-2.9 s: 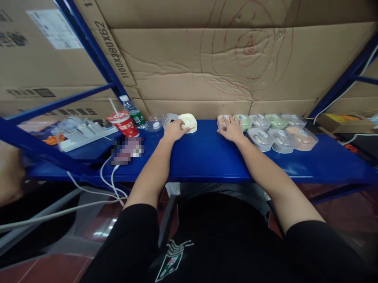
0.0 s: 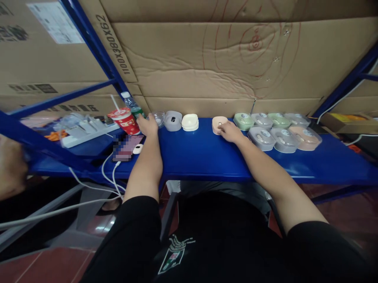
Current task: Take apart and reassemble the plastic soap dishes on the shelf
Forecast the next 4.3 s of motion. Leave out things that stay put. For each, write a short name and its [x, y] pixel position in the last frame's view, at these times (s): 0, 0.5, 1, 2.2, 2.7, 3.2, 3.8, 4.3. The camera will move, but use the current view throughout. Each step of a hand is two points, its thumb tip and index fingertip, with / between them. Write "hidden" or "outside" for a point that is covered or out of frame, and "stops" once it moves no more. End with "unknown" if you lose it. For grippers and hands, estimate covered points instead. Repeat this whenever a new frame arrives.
peach soap dish base: [220, 124] [211, 119] [210, 130] [214, 123] [211, 122] [170, 113] stops
cream soap dish drain insert: [220, 123] [210, 118] hidden [192, 117] stops
green soap dish with clear lid: [243, 121] [243, 121] [243, 121] [243, 121] [243, 121] [248, 120] [227, 123] [224, 126]
left hand: [150, 115]/[145, 115] [211, 124]/[207, 129] [212, 124]/[205, 128] [191, 124]/[190, 123] [211, 126]/[211, 127] [174, 120]/[173, 119] [176, 120]/[168, 117] [178, 122]/[163, 111]
right hand: [217, 132]/[217, 130] [217, 119]/[213, 120] [205, 141]/[205, 114] [208, 133]/[215, 109] [206, 134]/[209, 109] [223, 124]/[231, 109] [218, 132]/[224, 119] [220, 122]/[222, 116]

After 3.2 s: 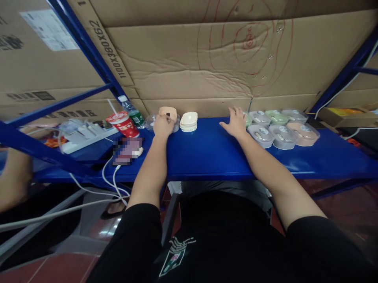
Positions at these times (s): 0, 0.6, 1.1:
green soap dish with clear lid: [245, 119] [224, 122] [222, 125]
left hand: [172, 121]/[171, 120] [174, 121]/[166, 118] [176, 124]/[161, 113]
right hand: [221, 123]/[229, 108] [217, 131]/[222, 119] [218, 122]/[219, 115]

